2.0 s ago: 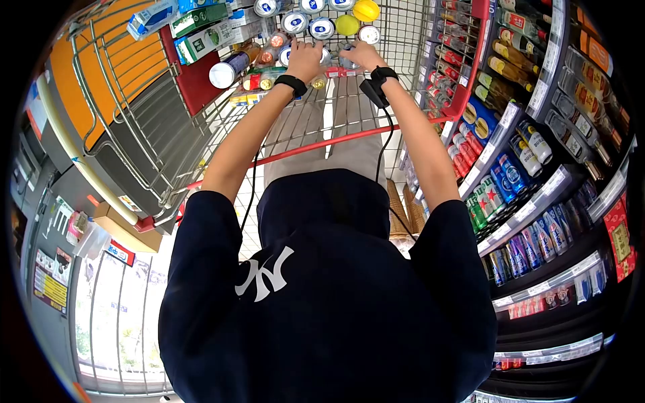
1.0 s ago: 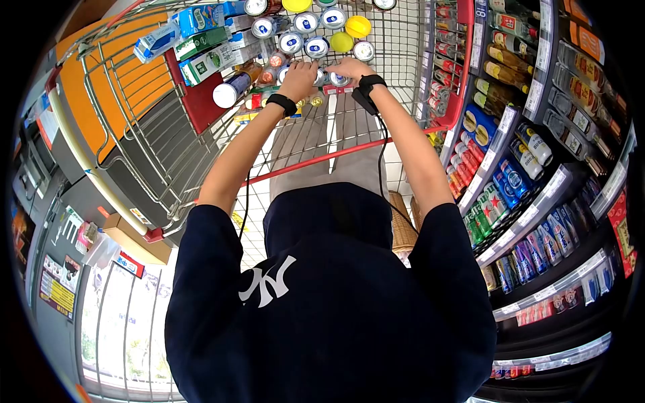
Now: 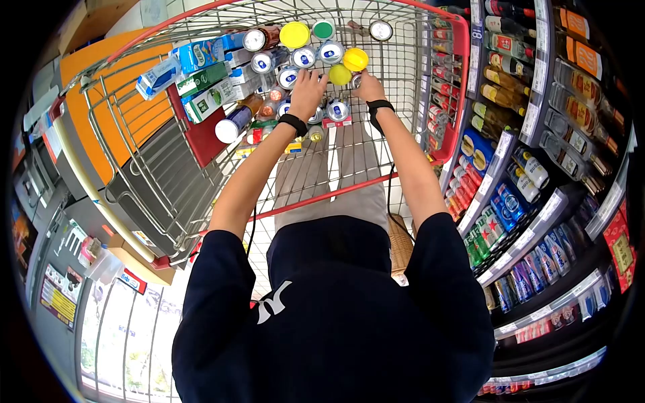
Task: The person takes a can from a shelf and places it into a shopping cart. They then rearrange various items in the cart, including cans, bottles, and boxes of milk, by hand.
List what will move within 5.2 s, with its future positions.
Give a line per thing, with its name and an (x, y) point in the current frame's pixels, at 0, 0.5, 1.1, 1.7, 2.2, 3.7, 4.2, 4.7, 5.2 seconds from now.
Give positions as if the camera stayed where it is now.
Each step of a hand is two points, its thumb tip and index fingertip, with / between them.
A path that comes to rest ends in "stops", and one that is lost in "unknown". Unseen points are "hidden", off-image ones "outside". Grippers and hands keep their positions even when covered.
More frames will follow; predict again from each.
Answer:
red can with silver top: (359, 82) (359, 80) (349, 82) (340, 83) stops
yellow drink bottle with yellow cap: (351, 64) (351, 64) (351, 64) (351, 64) (354, 62) (351, 61) (351, 57) (350, 54) (352, 49)
brown bottle with white cap: (374, 30) (374, 30) (374, 30) (374, 30) (374, 30) (346, 30) stops
left hand: (320, 83)/(323, 76) (327, 86)/(327, 80) (335, 80)/(339, 67) (328, 80)/(330, 74) (293, 81)/(295, 67) (298, 79)/(288, 60) (300, 79)/(289, 60) (297, 80)/(286, 62) (333, 61)/(336, 38)
right hand: (353, 91)/(361, 71) (354, 89)/(363, 77) (345, 91)/(353, 73) (337, 91)/(346, 74) (344, 72)/(355, 72) (340, 35)/(348, 17) (345, 63)/(353, 36) (345, 59)/(354, 40) (347, 58)/(359, 39)

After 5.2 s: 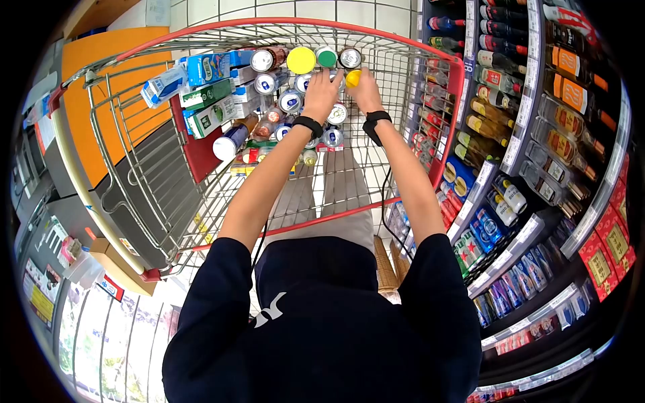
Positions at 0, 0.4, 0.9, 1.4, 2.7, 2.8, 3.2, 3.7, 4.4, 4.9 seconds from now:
yellow drink bottle with yellow cap: (353, 80) (347, 80) (342, 79) (332, 78) stops
silver can with blue tab: (332, 82) (330, 86) (326, 91) (319, 92) stops
left hand: (335, 90)/(340, 68) (329, 92)/(340, 82) (323, 97)/(336, 85) (317, 103)/(332, 83) (313, 121)/(301, 104) (312, 122)/(299, 100) (304, 118)/(301, 109) (314, 142)/(309, 127) (298, 135)/(293, 122) (293, 137)/(289, 123)
right hand: (347, 87)/(360, 69) (344, 88)/(356, 70) (344, 82)/(352, 70) (339, 82)/(340, 71) (319, 110)/(317, 89) (320, 109)/(317, 85) (330, 116)/(342, 91) (322, 124)/(336, 104) (323, 110)/(339, 100) (328, 111)/(332, 105)

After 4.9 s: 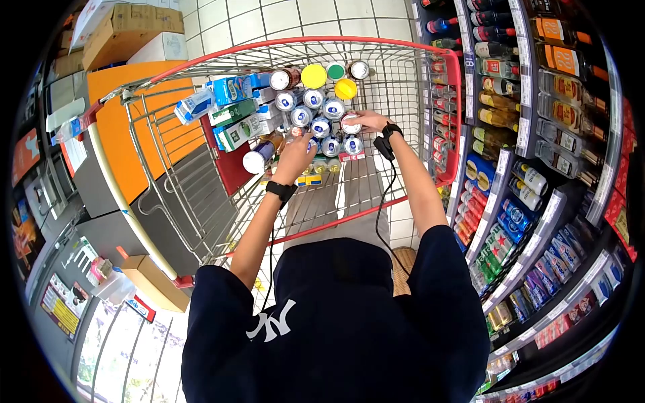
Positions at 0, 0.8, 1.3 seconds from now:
left hand: (315, 144)/(310, 132) (317, 144)/(312, 131) (287, 138)/(283, 126)
right hand: (344, 119)/(348, 115) (372, 92)/(375, 97) (418, 127)/(425, 114)

